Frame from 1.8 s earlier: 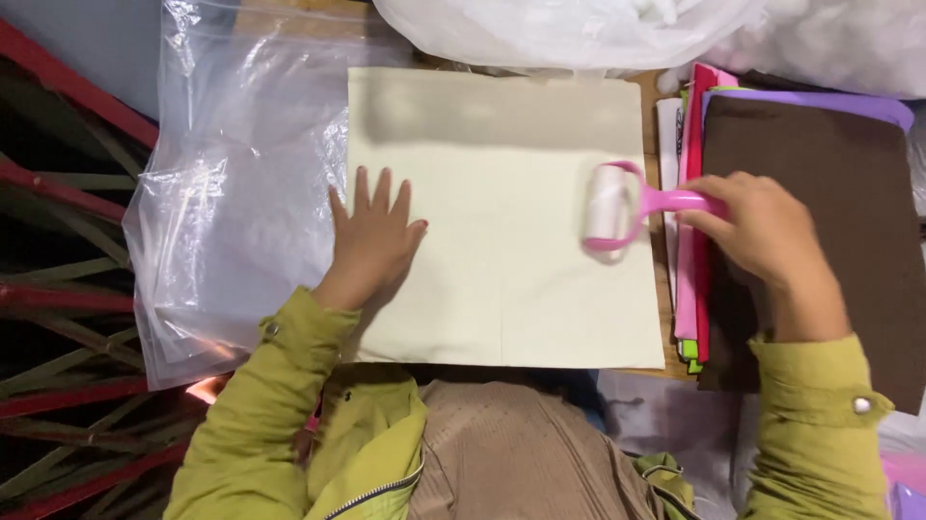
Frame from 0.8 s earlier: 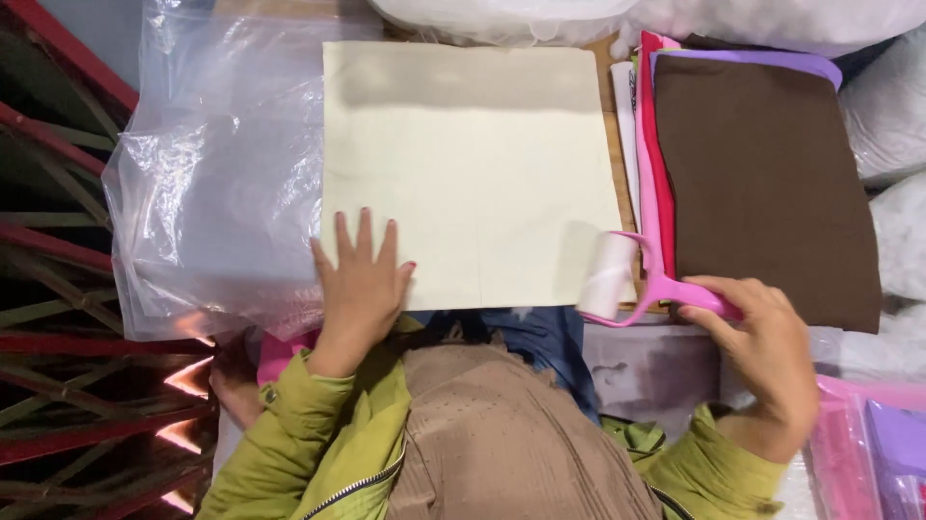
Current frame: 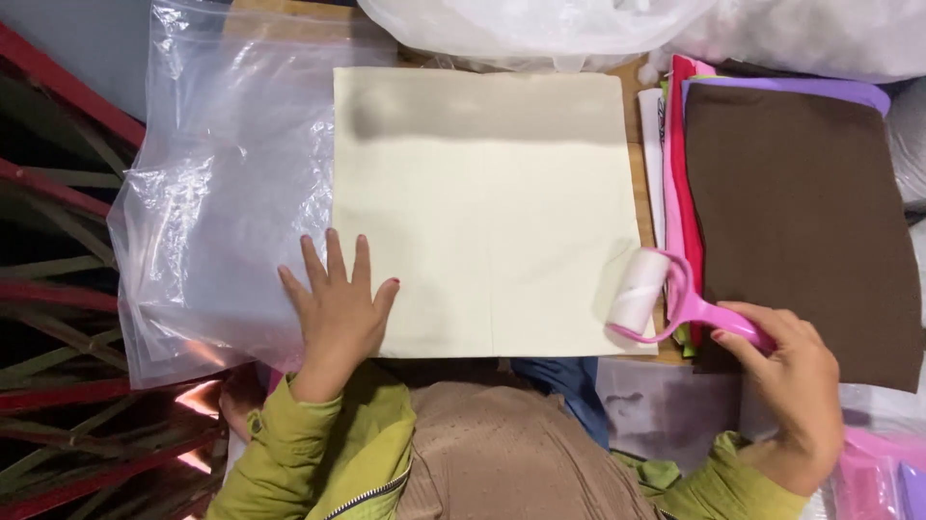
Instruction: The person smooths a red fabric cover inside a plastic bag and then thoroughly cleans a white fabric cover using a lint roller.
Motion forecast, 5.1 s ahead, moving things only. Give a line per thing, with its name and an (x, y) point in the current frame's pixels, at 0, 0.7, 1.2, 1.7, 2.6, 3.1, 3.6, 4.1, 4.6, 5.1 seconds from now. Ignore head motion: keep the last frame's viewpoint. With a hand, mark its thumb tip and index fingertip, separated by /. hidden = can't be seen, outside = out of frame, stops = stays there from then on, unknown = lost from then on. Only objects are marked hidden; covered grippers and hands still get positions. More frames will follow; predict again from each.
pink lint roller: (683, 305) (559, 225) (592, 158) (646, 112) (678, 201) (687, 294) (619, 339) (567, 340) (589, 298) (639, 228)
left hand: (405, 277)/(372, 230) (450, 227)/(434, 179) (433, 180)/(416, 137) (405, 152)/(390, 105) (411, 243)/(387, 196) (426, 292)/(398, 240) (456, 314)/(429, 261) (469, 314)/(450, 260) (453, 279)/(437, 235) (414, 230)/(399, 190)
right hand: (705, 332)/(706, 302) (600, 234)/(602, 211) (627, 168)/(624, 147) (668, 119)/(666, 94) (704, 215)/(704, 190) (715, 320)/(714, 291) (666, 364)/(662, 327) (622, 359)/(617, 320) (629, 320)/(626, 291) (668, 244)/(669, 218)

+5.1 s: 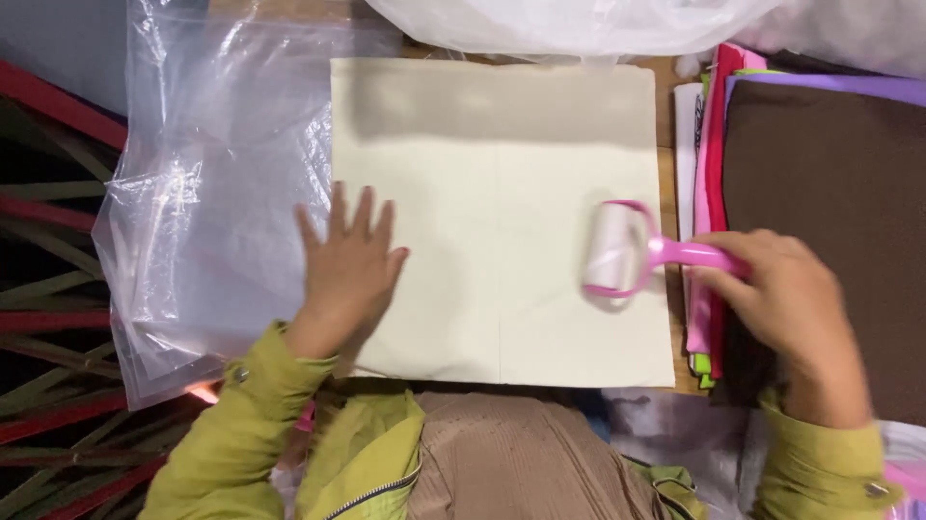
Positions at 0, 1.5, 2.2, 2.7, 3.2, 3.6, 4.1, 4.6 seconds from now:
pink lint roller: (657, 251) (630, 168) (708, 331) (706, 377) (621, 351) (649, 294) (562, 237) (582, 159)
left hand: (415, 246)/(399, 200) (445, 196)/(421, 146) (425, 316)/(397, 263) (437, 336)/(408, 281) (464, 318)/(444, 263) (447, 279)/(426, 224) (462, 231)/(449, 174) (462, 186)/(450, 136)
right hand: (688, 273)/(691, 242) (676, 184)/(667, 157) (732, 356)/(734, 319) (739, 414)/(736, 374) (672, 379)/(671, 343) (690, 327)/(690, 292) (615, 248)/(610, 219) (626, 169)/(623, 146)

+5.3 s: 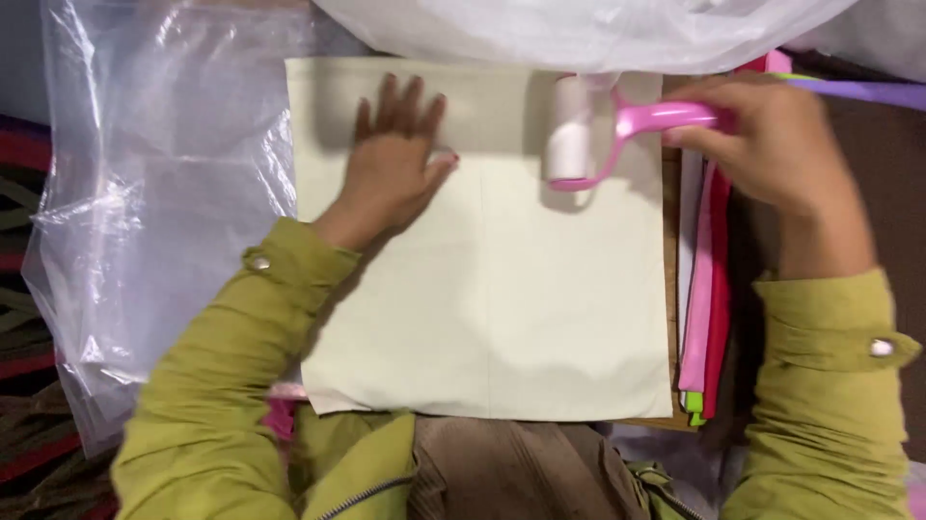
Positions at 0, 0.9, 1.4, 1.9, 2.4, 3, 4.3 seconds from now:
pink lint roller: (625, 121) (562, 369) (604, 442) (679, 397) (712, 343) (544, 225) (595, 227)
left hand: (445, 156)/(428, 91) (459, 338)/(440, 279) (436, 374)/(422, 317) (397, 350)/(370, 294) (359, 300)/(323, 242) (450, 232)/(442, 163) (437, 247)/(415, 187)
right hand: (680, 136)/(679, 94) (618, 388)/(615, 346) (637, 468)/(637, 430) (695, 431)/(698, 395) (730, 374)/(738, 337) (599, 235)/(595, 202) (638, 249)/(638, 217)

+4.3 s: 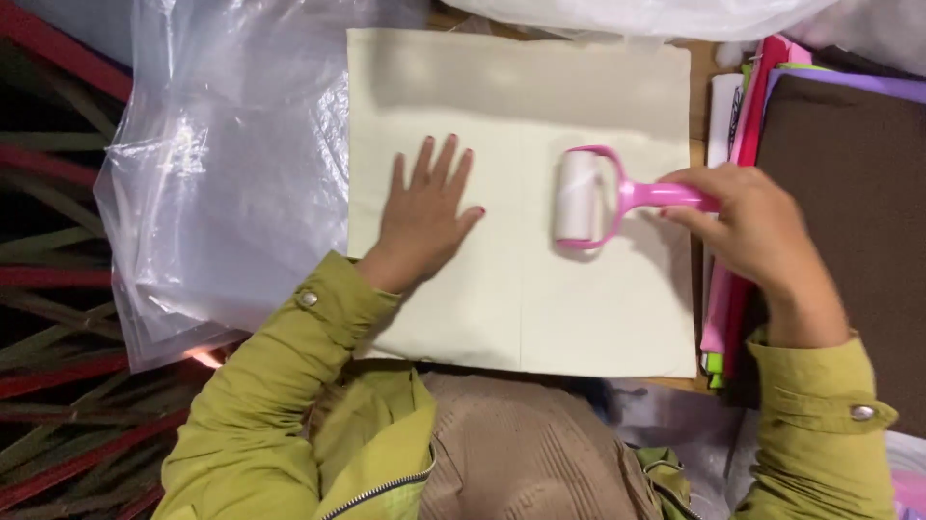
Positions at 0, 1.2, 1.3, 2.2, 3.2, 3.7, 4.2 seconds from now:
pink lint roller: (628, 195) (624, 346) (718, 332) (713, 100) (858, 219) stops
white fabric cover: (521, 201) (521, 201) (521, 201) (521, 201) (504, 193) outside outside
left hand: (477, 208)/(461, 150) (475, 307)/(455, 245) (437, 283)/(407, 221) (428, 122)/(402, 65) (647, 225)/(664, 217) (497, 354)/(493, 358) (209, 400)/(183, 426)
right hand: (669, 215)/(669, 187) (662, 342)/(657, 307) (737, 331)/(733, 296) (738, 145)/(743, 114) (651, 308)/(657, 285) outside unknown

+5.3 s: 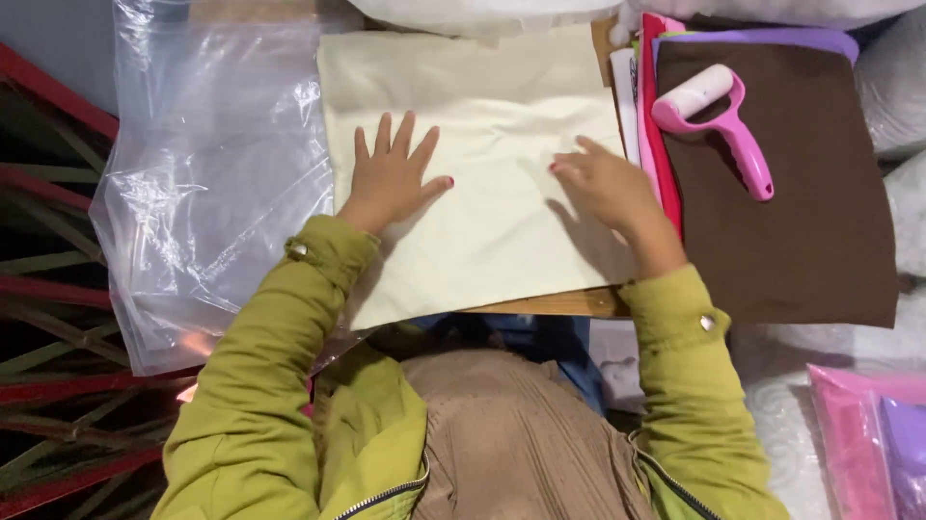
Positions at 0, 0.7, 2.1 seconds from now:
pink lint roller: (725, 123) (481, 164) (671, 313)
white fabric cover: (482, 170) (453, 184) (453, 184)
left hand: (451, 181)/(435, 138) (372, 189)/(350, 149) (378, 289)/(349, 247)
right hand: (560, 172)/(565, 143) (534, 179)/(532, 152) (702, 340)/(699, 307)

